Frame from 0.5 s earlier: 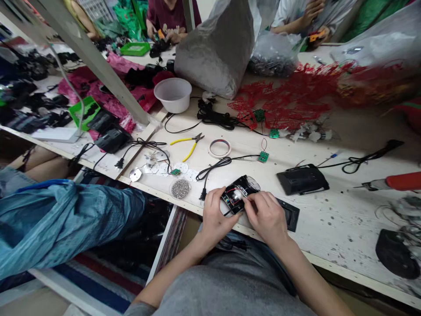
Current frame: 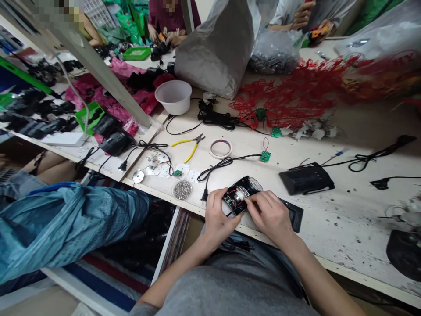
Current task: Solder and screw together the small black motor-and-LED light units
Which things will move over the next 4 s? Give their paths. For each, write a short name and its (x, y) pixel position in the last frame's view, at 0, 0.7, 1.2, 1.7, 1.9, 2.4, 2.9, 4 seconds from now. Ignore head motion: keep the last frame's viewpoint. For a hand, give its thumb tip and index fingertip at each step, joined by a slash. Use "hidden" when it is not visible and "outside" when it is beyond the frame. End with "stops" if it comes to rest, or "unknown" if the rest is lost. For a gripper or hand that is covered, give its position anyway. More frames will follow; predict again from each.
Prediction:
open black housing shell: (241, 194) (244, 173) stops
motor-and-LED module with white plate: (239, 196) (249, 182) (264, 179) (275, 206) (286, 208) stops
black power cord with driver board: hidden hidden (231, 209) (186, 182) (197, 163) (208, 192) (206, 198) (206, 198)
left hand: (237, 209)/(227, 189) (238, 188)/(232, 167) (227, 215)/(225, 220) (211, 214)/(213, 213) (225, 192)/(224, 198) (259, 213)/(259, 200) (275, 225)/(279, 219) (282, 226)/(281, 226)
right hand: (248, 198)/(249, 205) (258, 188)/(259, 195) (274, 184)/(277, 192) (282, 216)/(284, 223) (292, 223)/(292, 227) (296, 227)/(290, 232) (293, 226)/(289, 231) (301, 230)/(291, 223)

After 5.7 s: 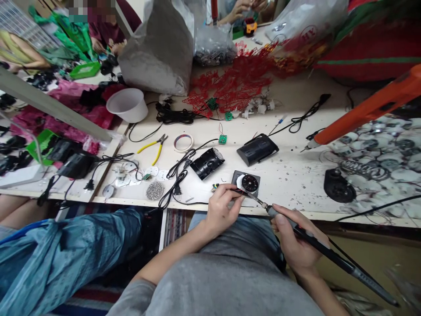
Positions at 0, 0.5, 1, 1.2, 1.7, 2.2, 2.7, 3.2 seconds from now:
soldering iron: (308, 237) (310, 238) (306, 237) (303, 238) (306, 243) (325, 240) (342, 225) (332, 210)
left hand: (242, 196)/(242, 197) (243, 197)/(243, 198) (242, 198)/(242, 199) (242, 198)/(242, 199) (243, 199)/(242, 200) (233, 203)/(236, 197) (227, 114)/(229, 114) (240, 118)/(238, 105)
right hand: (277, 213)/(272, 207) (278, 215)/(273, 208) (275, 214)/(270, 208) (273, 215)/(268, 208) (277, 221)/(273, 213) (298, 219)/(294, 211) (328, 212)/(322, 204) (321, 201)/(314, 196)

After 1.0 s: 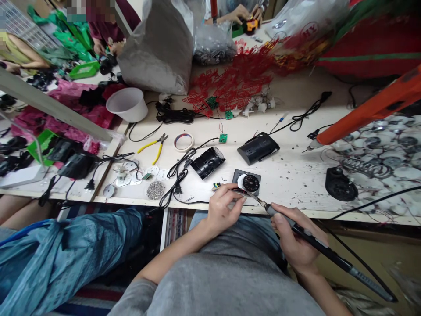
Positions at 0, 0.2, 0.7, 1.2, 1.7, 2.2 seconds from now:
soldering iron: (307, 235) (304, 236) (308, 242) (327, 238) (344, 223) (333, 208)
left hand: (243, 197)/(243, 198) (243, 197)/(243, 198) (243, 198)/(242, 199) (233, 202)/(236, 196) (227, 113)/(229, 113) (240, 117)/(238, 104)
right hand: (276, 213)/(271, 207) (274, 214)/(269, 207) (278, 220)/(274, 212) (299, 218)/(295, 210) (329, 211)/(324, 203) (322, 199)/(315, 195)

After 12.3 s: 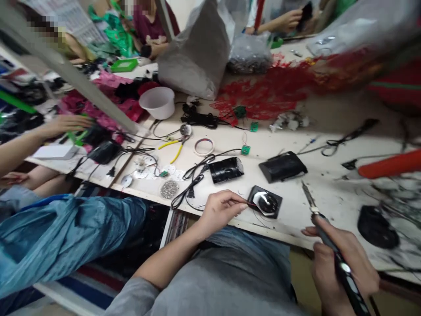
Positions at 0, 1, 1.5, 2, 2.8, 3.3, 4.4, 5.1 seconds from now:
soldering iron: (333, 247) hidden hidden (295, 147) (249, 156) (240, 163) (234, 164) (230, 168)
small motor with black disc: (186, 131) (186, 131) (184, 131) (200, 125) (221, 141) stops
left hand: (252, 207)/(247, 205) (258, 219)/(252, 210) (189, 135)/(180, 122) (204, 134)/(201, 121) (206, 142)/(215, 142) (208, 148)/(215, 144) (210, 148)/(218, 142) (207, 148)/(219, 142)

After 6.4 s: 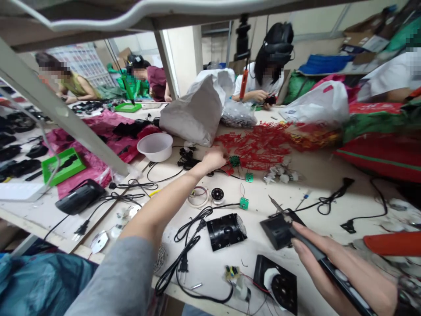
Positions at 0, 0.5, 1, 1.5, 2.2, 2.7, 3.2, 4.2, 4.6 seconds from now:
soldering iron: (319, 255) (330, 263) (341, 270) (350, 281) (301, 269) (252, 243) (233, 234) (228, 233) (229, 233)
green circuit board with black cord: (235, 162) (234, 149) (234, 135) (200, 112) (160, 174) (207, 198) (210, 197) stops
left hand: (227, 160)/(226, 159) (238, 149)/(233, 148) (232, 132)/(234, 127) (189, 108)/(188, 102) (163, 160)/(160, 162) (205, 199)/(208, 200) stops

